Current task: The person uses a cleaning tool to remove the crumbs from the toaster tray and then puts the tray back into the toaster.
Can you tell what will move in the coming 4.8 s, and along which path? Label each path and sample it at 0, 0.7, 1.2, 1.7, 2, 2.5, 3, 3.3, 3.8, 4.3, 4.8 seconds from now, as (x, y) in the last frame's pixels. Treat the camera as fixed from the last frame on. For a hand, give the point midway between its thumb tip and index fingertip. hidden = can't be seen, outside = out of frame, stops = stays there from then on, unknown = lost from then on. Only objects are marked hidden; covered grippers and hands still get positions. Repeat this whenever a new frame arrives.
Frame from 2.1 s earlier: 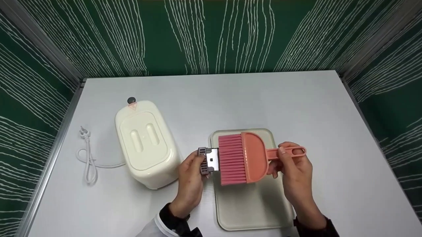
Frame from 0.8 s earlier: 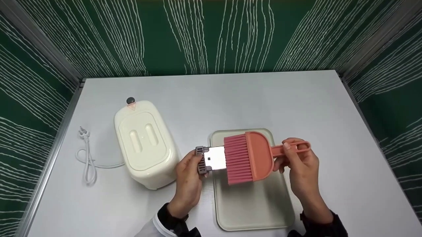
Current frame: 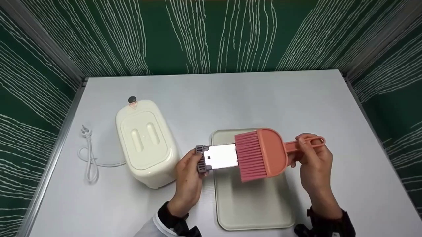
pink hand brush: (272, 152) (285, 151) (290, 150) (294, 150) (297, 149) (271, 148) (247, 154) (243, 157) (247, 157) (257, 154) (264, 153)
metal toaster crumb tray: (222, 157) (226, 157) (226, 156) (226, 156) (227, 156) (221, 158) (207, 161) (205, 162) (208, 161) (214, 160) (218, 159)
right hand: (305, 138) (320, 135) (326, 134) (330, 134) (333, 132) (306, 139) (281, 146) (277, 147) (279, 146) (289, 143) (297, 140)

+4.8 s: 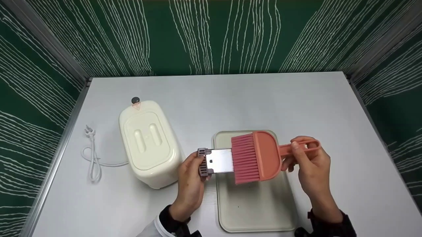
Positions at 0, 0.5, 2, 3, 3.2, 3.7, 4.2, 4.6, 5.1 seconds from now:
pink hand brush: (266, 155) (275, 154) (291, 152) (262, 151) (250, 156) (242, 162) (245, 162) (254, 159) (268, 157)
metal toaster crumb tray: (220, 161) (224, 161) (227, 159) (213, 161) (208, 161) (204, 163) (206, 164) (212, 163) (219, 163)
right hand: (300, 143) (309, 140) (327, 137) (299, 144) (286, 148) (274, 154) (277, 153) (286, 149) (300, 144)

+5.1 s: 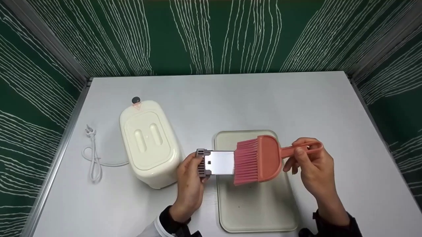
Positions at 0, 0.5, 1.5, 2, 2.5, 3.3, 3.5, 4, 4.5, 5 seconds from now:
pink hand brush: (269, 157) (281, 157) (291, 157) (296, 158) (287, 155) (242, 162) (242, 162) (249, 161) (265, 158) (282, 158)
metal toaster crumb tray: (220, 163) (224, 162) (227, 161) (227, 161) (225, 161) (202, 163) (203, 163) (207, 162) (217, 162) (225, 162)
right hand: (301, 144) (313, 144) (326, 143) (330, 143) (325, 143) (276, 156) (274, 157) (281, 153) (298, 147) (315, 145)

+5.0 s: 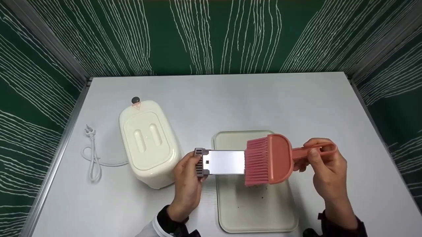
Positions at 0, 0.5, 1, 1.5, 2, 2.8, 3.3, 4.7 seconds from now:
pink hand brush: (281, 159) (289, 158) (293, 158) (299, 160) (304, 157) (255, 160) (245, 163) (278, 158)
metal toaster crumb tray: (224, 162) (226, 162) (227, 162) (228, 161) (228, 161) (210, 162) (205, 164) (222, 161)
right hand: (315, 146) (323, 144) (328, 144) (335, 146) (341, 144) (291, 154) (279, 158) (313, 147)

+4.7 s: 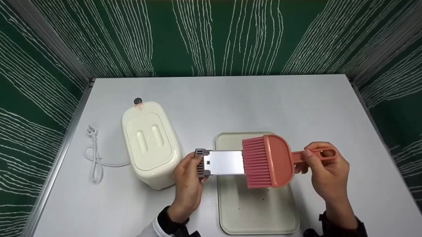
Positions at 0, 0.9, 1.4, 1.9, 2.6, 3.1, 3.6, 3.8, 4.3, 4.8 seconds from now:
pink hand brush: (280, 160) (293, 158) (301, 163) (277, 158) (245, 165) (258, 166) (274, 164) (280, 163) (291, 161) (292, 163)
metal toaster crumb tray: (224, 163) (227, 161) (227, 161) (221, 162) (205, 164) (213, 164) (221, 164) (223, 164) (227, 162) (226, 160)
right hand: (314, 149) (329, 145) (338, 147) (314, 147) (279, 158) (292, 156) (307, 152) (314, 150) (327, 147) (329, 147)

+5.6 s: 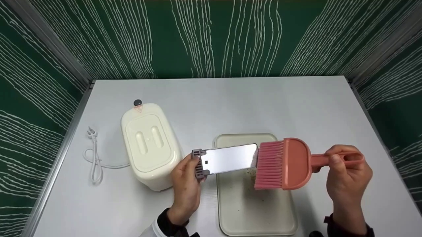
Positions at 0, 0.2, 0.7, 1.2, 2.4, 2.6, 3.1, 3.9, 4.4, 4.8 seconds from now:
pink hand brush: (297, 163) (289, 163) (256, 166) (250, 164) (280, 161) (284, 161) (295, 160) (298, 166) (286, 162) (258, 163)
metal toaster crumb tray: (226, 160) (225, 161) (212, 166) (208, 167) (223, 165) (224, 165) (226, 165) (225, 162) (223, 163) (213, 167)
right hand: (336, 150) (328, 150) (292, 157) (284, 157) (315, 149) (319, 148) (332, 146) (337, 149) (325, 149) (296, 155)

